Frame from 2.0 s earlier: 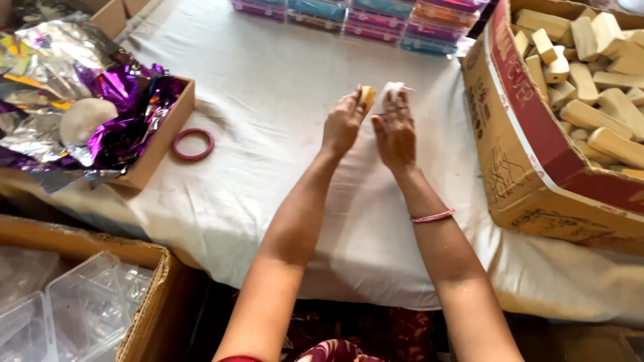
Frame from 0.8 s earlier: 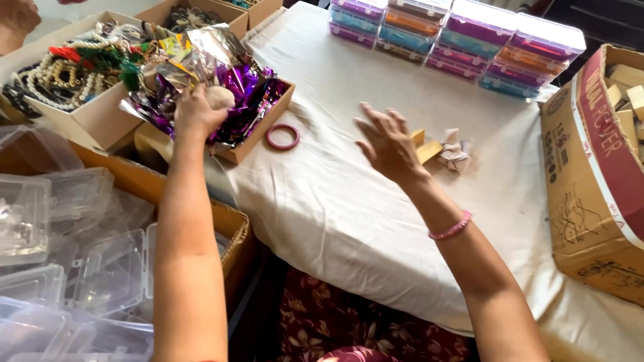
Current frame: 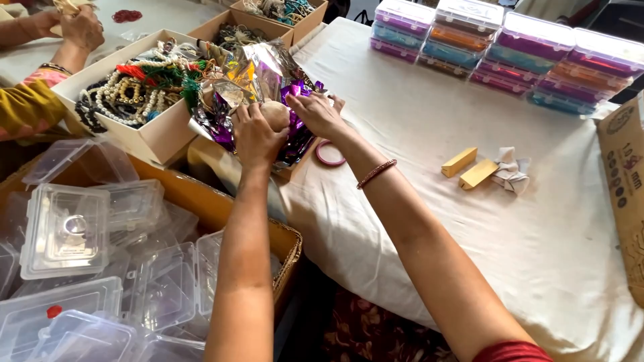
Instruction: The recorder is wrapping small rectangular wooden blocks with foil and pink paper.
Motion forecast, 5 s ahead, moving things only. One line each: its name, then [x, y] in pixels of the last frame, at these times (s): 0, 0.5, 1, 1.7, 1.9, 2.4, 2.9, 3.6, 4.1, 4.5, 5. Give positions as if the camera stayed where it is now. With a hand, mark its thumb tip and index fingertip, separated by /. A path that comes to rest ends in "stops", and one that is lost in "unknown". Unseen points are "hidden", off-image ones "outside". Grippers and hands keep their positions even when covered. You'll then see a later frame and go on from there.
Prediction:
rectangular wooden block: [459, 161] [459, 161] [459, 161] [459, 161] [459, 161] [459, 161] [459, 161] [516, 194] [515, 173] [510, 175] [484, 144]
rectangular wooden block: [479, 174] [479, 174] [479, 174] [479, 174] [479, 174] [479, 174] [479, 174] [479, 174] [516, 184] [510, 182] [478, 150]
smooth oval stone: [273, 116] [275, 105] [265, 97] [289, 124] stops
purple and silver foil sheet: [277, 78] [281, 77] [299, 85] [440, 111] [459, 123] [448, 106] [459, 121] [455, 124] [457, 127] [460, 133] [493, 139]
left hand: [288, 126]/[256, 106] [291, 119]/[258, 90] [281, 104]/[244, 87] [359, 103]/[348, 88] [438, 147]/[427, 95] [426, 142]/[435, 133] [447, 154]/[449, 148] [459, 169]/[448, 159] [456, 160]/[453, 152] [446, 170]/[432, 147] [488, 197]/[470, 162]
right hand: [290, 99]/[289, 100] [323, 78]/[304, 93] [356, 88]/[336, 97] [462, 150]/[463, 145] [463, 163]/[467, 158] [461, 175]/[465, 157] [473, 182]/[469, 164] [502, 213]/[515, 204] [506, 191]/[511, 187] [493, 207]/[505, 195] [468, 167]/[479, 160]

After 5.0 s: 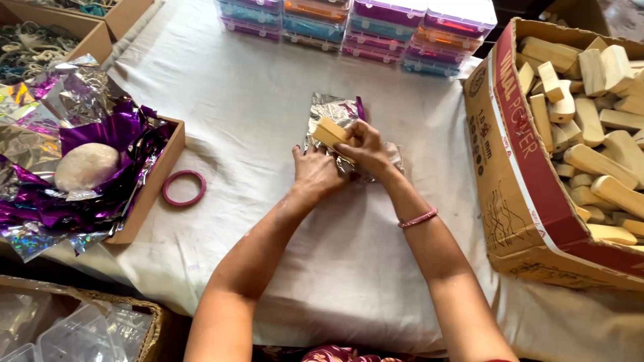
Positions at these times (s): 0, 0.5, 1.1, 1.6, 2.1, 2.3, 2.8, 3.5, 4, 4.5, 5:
rectangular wooden block: [333, 130] [349, 148] [348, 144] [347, 147] [349, 149] [352, 150] [350, 153] [358, 149] hidden hidden hidden
rectangular wooden block: [328, 138] [345, 158] [347, 152] [346, 155] [349, 156] [352, 158] [350, 162] [357, 156] hidden hidden hidden
small white cloth: [393, 156] [413, 140] [443, 117] [452, 121] stops
purple and silver foil sheet: [337, 126] [339, 135] [341, 137] [342, 138] [342, 138] [342, 138] [342, 138] [351, 126] [347, 131] stops
left hand: [358, 175]/[339, 141] [333, 166]/[336, 139] [339, 157]/[334, 134] [332, 163]/[337, 139] [339, 165]/[338, 140] [334, 168]/[338, 143] [328, 169]/[341, 153] [335, 159]/[338, 149] [335, 147]/[337, 142] [345, 144]/[334, 142] [342, 140]/[334, 141]
right hand: [337, 146]/[346, 137] [345, 160]/[344, 142] [407, 123]/[413, 106] [351, 157]/[354, 136] [357, 163]/[355, 142] [361, 165]/[361, 144] [364, 190]/[364, 162] [372, 158]/[373, 154] [369, 148]/[369, 145] [366, 146]/[367, 143] [349, 158]/[349, 144]

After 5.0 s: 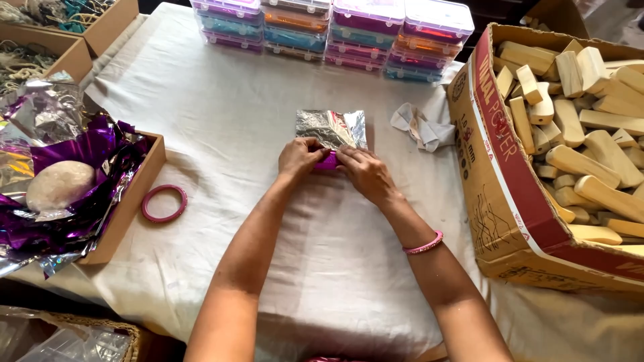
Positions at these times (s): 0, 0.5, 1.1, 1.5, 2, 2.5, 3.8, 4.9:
purple and silver foil sheet: [330, 141] [328, 141] [340, 146] [343, 151] [340, 151] [337, 152] [336, 154] [345, 156]
left hand: [329, 149]/[322, 151] [314, 134]/[300, 125] [339, 174]/[337, 158] [336, 173]/[337, 158] [340, 166]/[335, 161] [339, 160]/[333, 160] [331, 150]/[330, 148] [339, 157]/[330, 154]
right hand: [337, 167]/[336, 154] [339, 165]/[339, 151] [363, 150]/[368, 137] [348, 177]/[345, 160] [349, 167]/[346, 158] [349, 165]/[345, 156] [346, 163]/[344, 153] [363, 152]/[362, 147]

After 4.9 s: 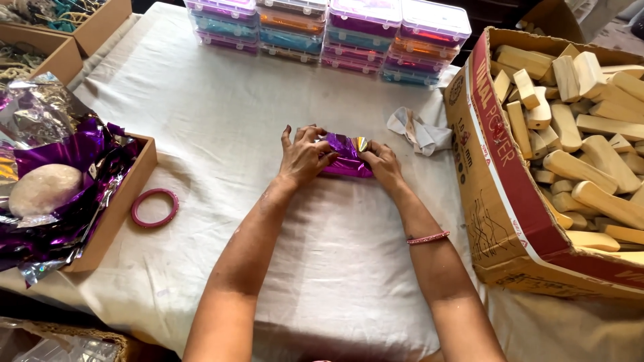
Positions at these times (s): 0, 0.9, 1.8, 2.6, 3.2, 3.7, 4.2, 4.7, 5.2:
purple and silver foil sheet: [343, 157] [340, 161] [334, 159] [339, 154] [352, 152] [352, 136] [350, 141] [359, 142] [384, 126]
clear hinged plastic box: hidden hidden hidden hidden hidden hidden outside outside [195, 158]
left hand: [337, 158]/[329, 155] [337, 158]/[331, 137] [326, 153]/[323, 149] [334, 157]/[332, 150] [331, 159]/[332, 137] [80, 188]/[82, 191] outside outside [221, 252]/[201, 231]
right hand: [361, 153]/[360, 148] [346, 160]/[343, 148] [342, 168]/[341, 142] [349, 160]/[346, 148] [361, 159]/[353, 145] [374, 143]/[373, 139] [374, 150]/[371, 143] [381, 145]/[377, 140] [399, 145]/[402, 134]

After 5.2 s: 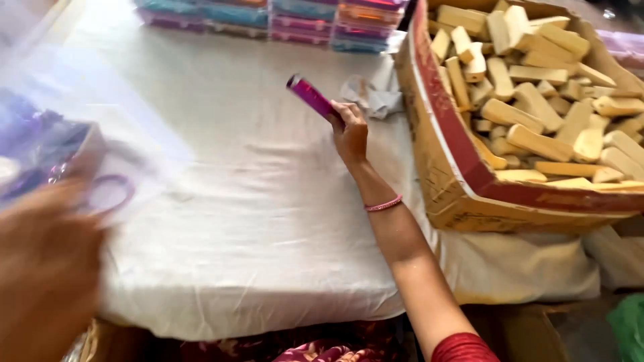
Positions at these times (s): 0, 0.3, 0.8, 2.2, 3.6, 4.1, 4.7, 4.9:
purple and silver foil sheet: [313, 99] [356, 94] [286, 108] [294, 134] [299, 125] [287, 107] [284, 84] [284, 84]
clear hinged plastic box: [91, 131] [293, 86] [298, 126] [299, 117] [297, 115] [288, 93] [285, 75] [285, 75]
left hand: [137, 223]/[115, 206] [290, 145]/[294, 134] [293, 152]/[286, 144] [284, 128]/[287, 121] [268, 112]/[262, 98] [261, 105]/[244, 81] [256, 113]/[254, 102] [261, 115]/[261, 106]
right hand: [330, 116]/[331, 104] [356, 110]/[363, 99] [312, 119]/[313, 106] [308, 131]/[301, 125] [298, 160]/[299, 153] [304, 134]/[300, 134] [317, 52]/[323, 39] outside

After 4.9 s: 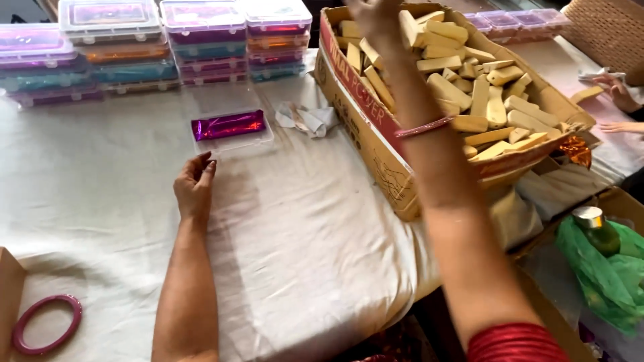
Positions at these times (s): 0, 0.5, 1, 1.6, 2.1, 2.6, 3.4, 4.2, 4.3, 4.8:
small white cloth: [306, 120] [306, 120] [306, 120] [306, 120] [306, 120] [305, 123] [240, 144] [249, 145] [254, 140] [265, 159]
rectangular wooden block: hidden hidden hidden hidden [307, 177] [259, 186] hidden [239, 179] [242, 181] [245, 171]
rectangular wooden block: hidden hidden hidden hidden [349, 184] [291, 172] [291, 172] [291, 172] hidden hidden
left hand: [210, 162]/[208, 153] [213, 166]/[210, 158] [214, 173]/[211, 164] [218, 174]/[214, 165] [301, 203]/[282, 152] [267, 170]/[255, 150] [223, 150]/[233, 141] [200, 151]/[239, 147] [204, 152]/[242, 147] [237, 156]/[239, 147]
right hand: outside [482, 92]/[493, 78] [457, 72]/[452, 60] [465, 60]/[464, 61] [314, 158]/[315, 147] [282, 136]/[287, 137] [228, 188]/[229, 147] [243, 170]/[240, 150] [242, 167]/[239, 146] [265, 159]/[258, 145]

